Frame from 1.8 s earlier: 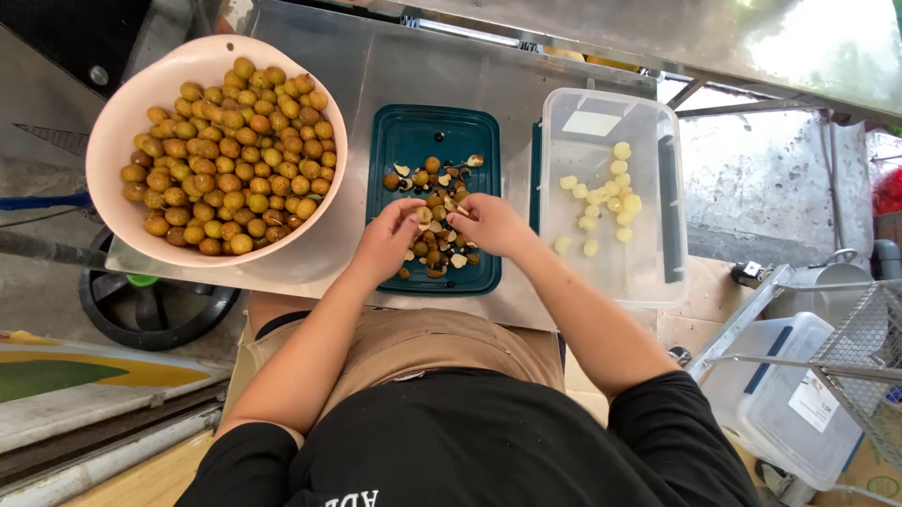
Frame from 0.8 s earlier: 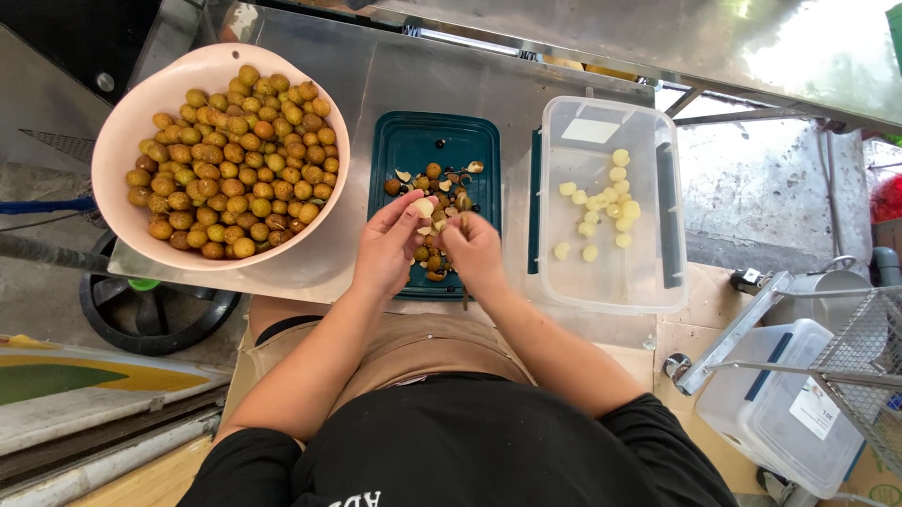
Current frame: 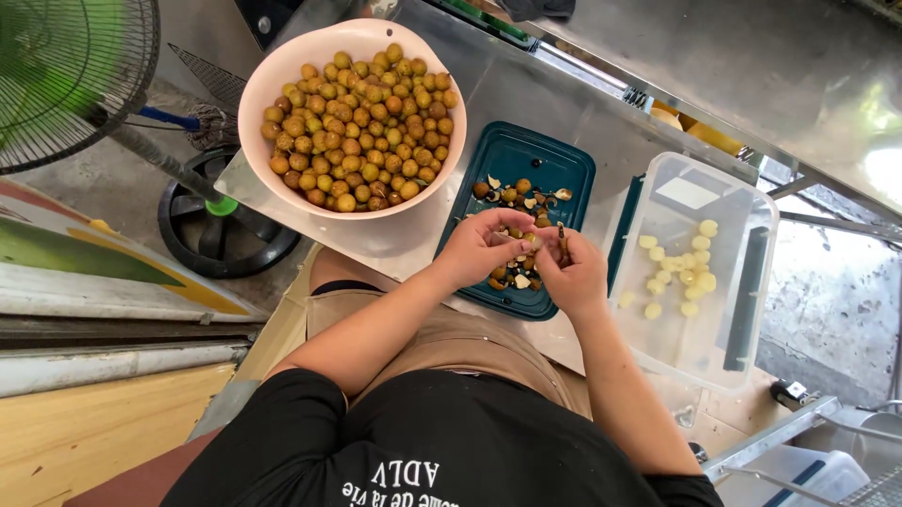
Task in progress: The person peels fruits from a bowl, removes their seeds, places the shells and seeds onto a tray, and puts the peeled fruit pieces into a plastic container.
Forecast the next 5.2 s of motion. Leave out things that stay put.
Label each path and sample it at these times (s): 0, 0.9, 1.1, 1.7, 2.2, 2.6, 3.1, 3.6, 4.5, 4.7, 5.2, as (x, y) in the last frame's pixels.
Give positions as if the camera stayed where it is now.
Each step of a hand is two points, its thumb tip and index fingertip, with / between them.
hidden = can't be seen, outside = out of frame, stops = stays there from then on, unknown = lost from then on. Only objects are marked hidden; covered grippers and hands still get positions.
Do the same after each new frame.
slender metal pitting tool: (562, 245) (545, 250) (552, 252) (602, 251) (718, 305) (704, 260) (619, 235) (592, 228) (534, 277) (523, 277) (515, 260)
longan fruit: (533, 242) (531, 239) (538, 240) (573, 239) (695, 259) hidden hidden hidden hidden hidden hidden
pale longan piece: hidden hidden hidden hidden hidden hidden (580, 235) (557, 231) hidden hidden hidden
left hand: (525, 246)/(529, 223) (518, 235)/(527, 225) (528, 239)/(538, 229) (536, 231)/(546, 224) (534, 268)/(543, 252) (545, 270)/(553, 254) (574, 231)/(577, 225) (554, 223)/(561, 217) (375, 154)/(383, 150) (378, 175)/(368, 167) (436, 163)/(450, 139)
right hand: (539, 244)/(540, 234) (535, 244)/(549, 234) (545, 248)/(556, 240) (577, 241)/(584, 237) (689, 282)/(687, 276) (683, 272)/(693, 270) (591, 242)/(594, 237) (579, 233)/(575, 234) (510, 264)/(517, 241) (497, 258)/(502, 242) (511, 256)/(501, 232)

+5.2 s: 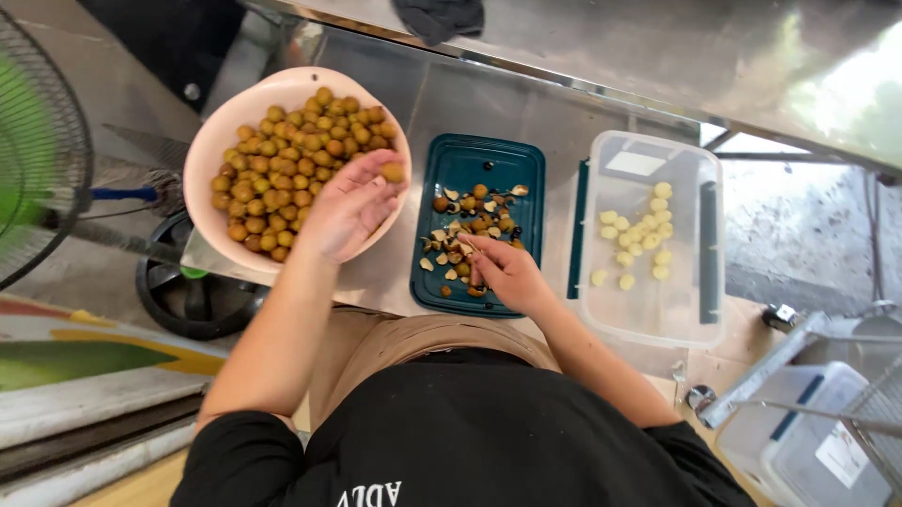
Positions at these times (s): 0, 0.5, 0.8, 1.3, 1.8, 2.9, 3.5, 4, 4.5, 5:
slender metal pitting tool: (479, 259) (564, 241) (557, 239) (546, 239) (499, 223) (491, 233) (538, 260) (545, 252) (542, 251) (494, 245)
longan fruit: (393, 172) (476, 209) (472, 209) (472, 213) (466, 205) (472, 218) (463, 236) (477, 230) (476, 231) (472, 238)
left hand: (378, 184)/(388, 158) (464, 213)/(470, 187) (467, 215)/(473, 187) (462, 213)/(481, 211) (463, 217)/(471, 190) (477, 223)/(479, 205) (468, 212)/(455, 251) (469, 221)/(472, 233) (464, 225)/(478, 236) (465, 227)/(464, 243)
right hand: (474, 256)/(460, 235) (501, 236)/(480, 192) (504, 229)/(476, 197) (497, 227)/(475, 196) (501, 228)/(498, 218) (489, 235)/(491, 227) (492, 252)/(496, 249) (499, 244)/(498, 237) (496, 244)/(502, 240) (491, 246)/(485, 255)

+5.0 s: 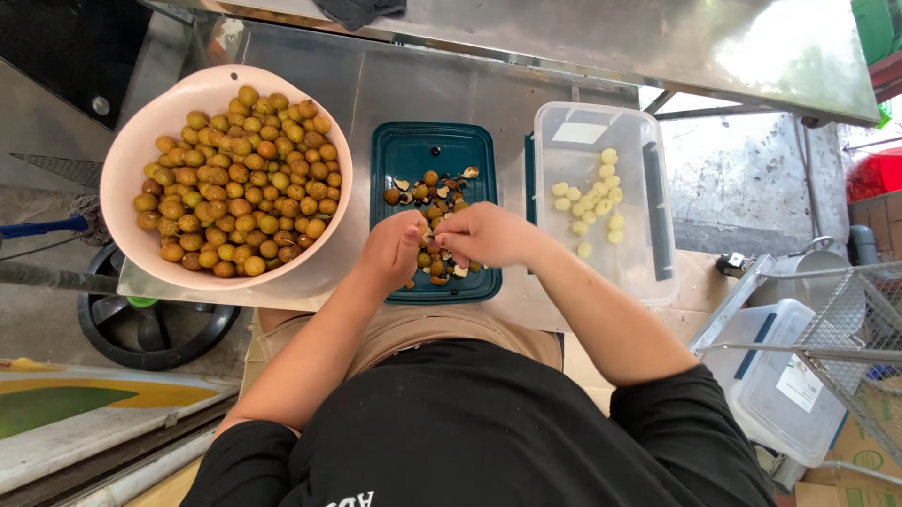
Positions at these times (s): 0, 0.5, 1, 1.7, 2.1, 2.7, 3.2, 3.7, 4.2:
slender metal pitting tool: (448, 237) (449, 230) (453, 222) (473, 215) (484, 212) hidden hidden (451, 237) (453, 220)
longan fruit: (424, 232) (421, 224) (432, 223) (423, 214) (460, 227) (577, 202) hidden hidden hidden
longan fruit: hidden hidden hidden hidden hidden hidden hidden (395, 188) (422, 198)
left hand: (414, 223)/(418, 239) (414, 215)/(425, 225) (429, 228)/(434, 207) (410, 218)/(410, 202) (439, 229)/(445, 216) (262, 139)/(247, 123) (282, 182)/(279, 167) (387, 194)/(388, 178) (416, 206)/(424, 184)
right hand: (445, 238)/(441, 248) (449, 230)/(447, 242) (441, 226)/(441, 218) (439, 219)/(447, 207) (462, 222)/(462, 216) (565, 212)/(569, 195) (530, 222)/(516, 213) (451, 241)/(435, 217) (454, 226)/(432, 182)

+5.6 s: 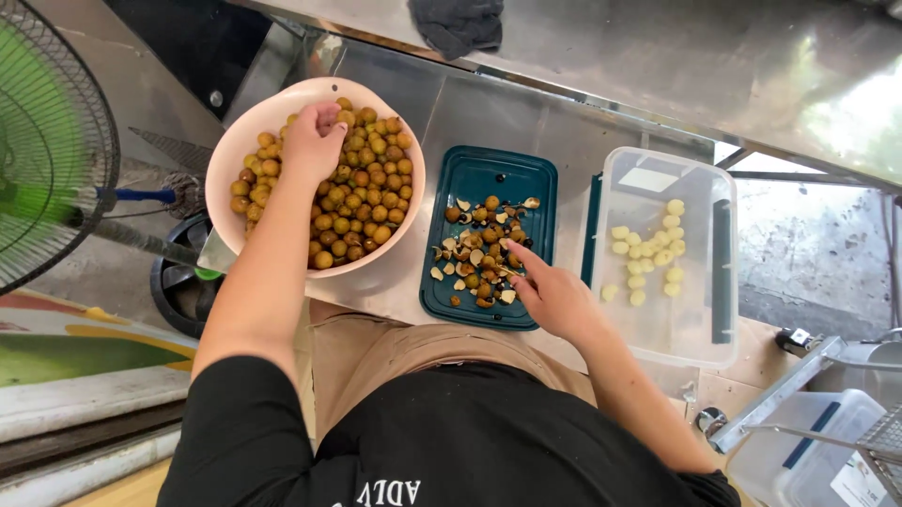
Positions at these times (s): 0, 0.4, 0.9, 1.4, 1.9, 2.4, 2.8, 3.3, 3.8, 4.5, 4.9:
slender metal pitting tool: (523, 279) (505, 249) (554, 261) (554, 249) (533, 244) (500, 236) (487, 228) (489, 238) (531, 263) (486, 245) (530, 265)
longan fruit: (344, 120) (440, 178) (478, 215) (471, 214) (467, 223) (473, 216) (470, 214) (471, 225) (460, 238) (473, 238) (466, 246)
left hand: (348, 126)/(342, 109) (429, 187)/(434, 159) (463, 215)/(466, 202) (460, 213)/(474, 203) (461, 220)/(469, 217) (461, 219)/(468, 202) (470, 228)/(469, 201) (470, 232)/(471, 209) (449, 216)/(464, 239) (459, 226)/(471, 232) (459, 216)/(454, 262)
right hand: (516, 280)/(511, 240) (506, 252)/(492, 221) (505, 248)/(490, 200) (504, 238)/(475, 201) (496, 241)/(472, 208) (501, 240)/(502, 224) (494, 234)/(486, 234) (488, 245)/(492, 240) (489, 255)/(492, 252) (485, 248)/(494, 249) (489, 257)/(492, 254)

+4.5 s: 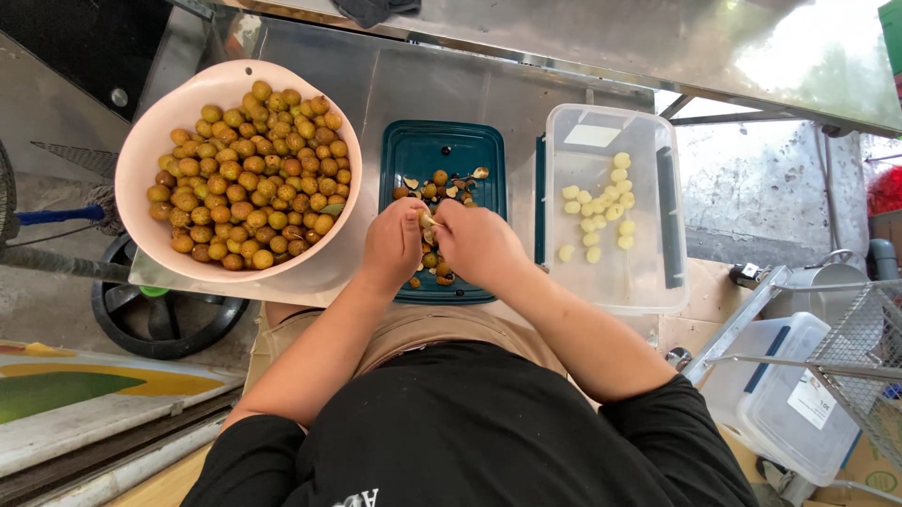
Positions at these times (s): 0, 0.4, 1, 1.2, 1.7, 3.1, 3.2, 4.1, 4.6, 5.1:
slender metal pitting tool: (440, 227) (487, 241) (441, 235) (441, 234) (460, 216) (479, 229) (479, 230) (502, 227) (516, 225) (516, 225)
longan fruit: (426, 221) (423, 231) (425, 228) (424, 227) (432, 219) (453, 248) (455, 253) hidden hidden hidden
longan fruit: hidden hidden hidden hidden hidden hidden hidden hidden (319, 81) (430, 191)
left hand: (409, 210)/(424, 215) (411, 200)/(412, 248) (410, 205)/(427, 241) (413, 202)/(429, 241) (421, 227)/(430, 202) (454, 265)/(442, 245) (456, 272)/(440, 254) (309, 103)/(300, 99) (326, 87)/(324, 75) (418, 185)/(443, 182)
right hand: (440, 230)/(449, 230) (445, 238)/(448, 235) (439, 233)/(437, 247) (441, 231)/(437, 246) (449, 219)/(449, 213) (468, 248)/(460, 237) (473, 253)/(463, 242) (574, 204)/(590, 185) (516, 232)/(510, 220) (466, 219)/(445, 173)

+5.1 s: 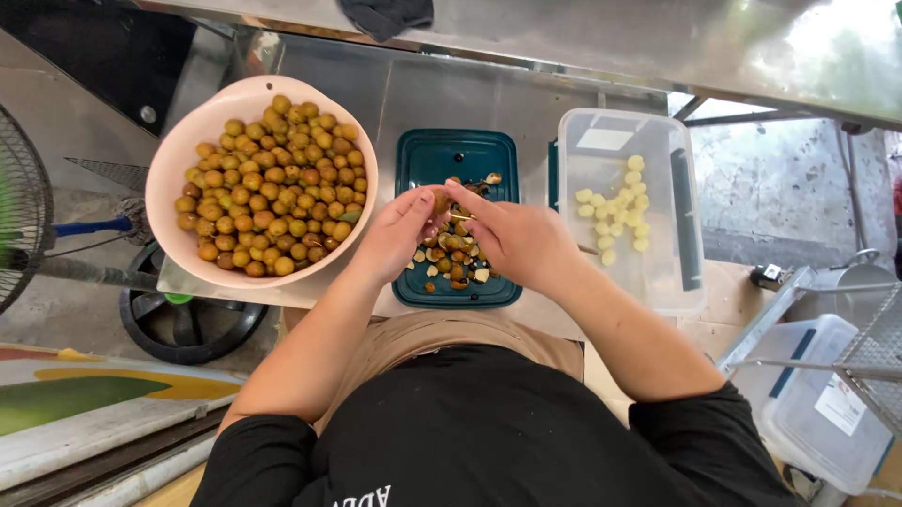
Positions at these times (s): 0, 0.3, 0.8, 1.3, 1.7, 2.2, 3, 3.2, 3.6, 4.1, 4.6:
slender metal pitting tool: (523, 232) (477, 222) (518, 236) (467, 223) (454, 221) (453, 229) (506, 249) (503, 250) (505, 249) (461, 246) (458, 239)
longan fruit: (438, 200) (443, 209) (444, 211) (436, 220) (435, 213) (435, 221) (441, 230) (442, 232) (443, 234) (443, 241) (437, 234)
left hand: (426, 194)/(451, 191) (433, 210)/(452, 198) (446, 216)/(462, 207) (434, 231)/(438, 204) (438, 225)/(435, 199) (433, 223)/(438, 208) (434, 213)/(434, 239) (436, 214)/(435, 241) (437, 219)/(439, 235) (434, 220)/(430, 249) (428, 222)/(440, 244)
right hand: (474, 227)/(452, 183) (478, 233)/(449, 193) (469, 223)/(450, 197) (469, 231)/(471, 216) (462, 228)/(455, 224) (457, 233)/(457, 228) (462, 243)/(466, 242) (458, 238)/(467, 237) (458, 238)/(468, 241) (459, 245)/(458, 252) (460, 238)/(458, 251)

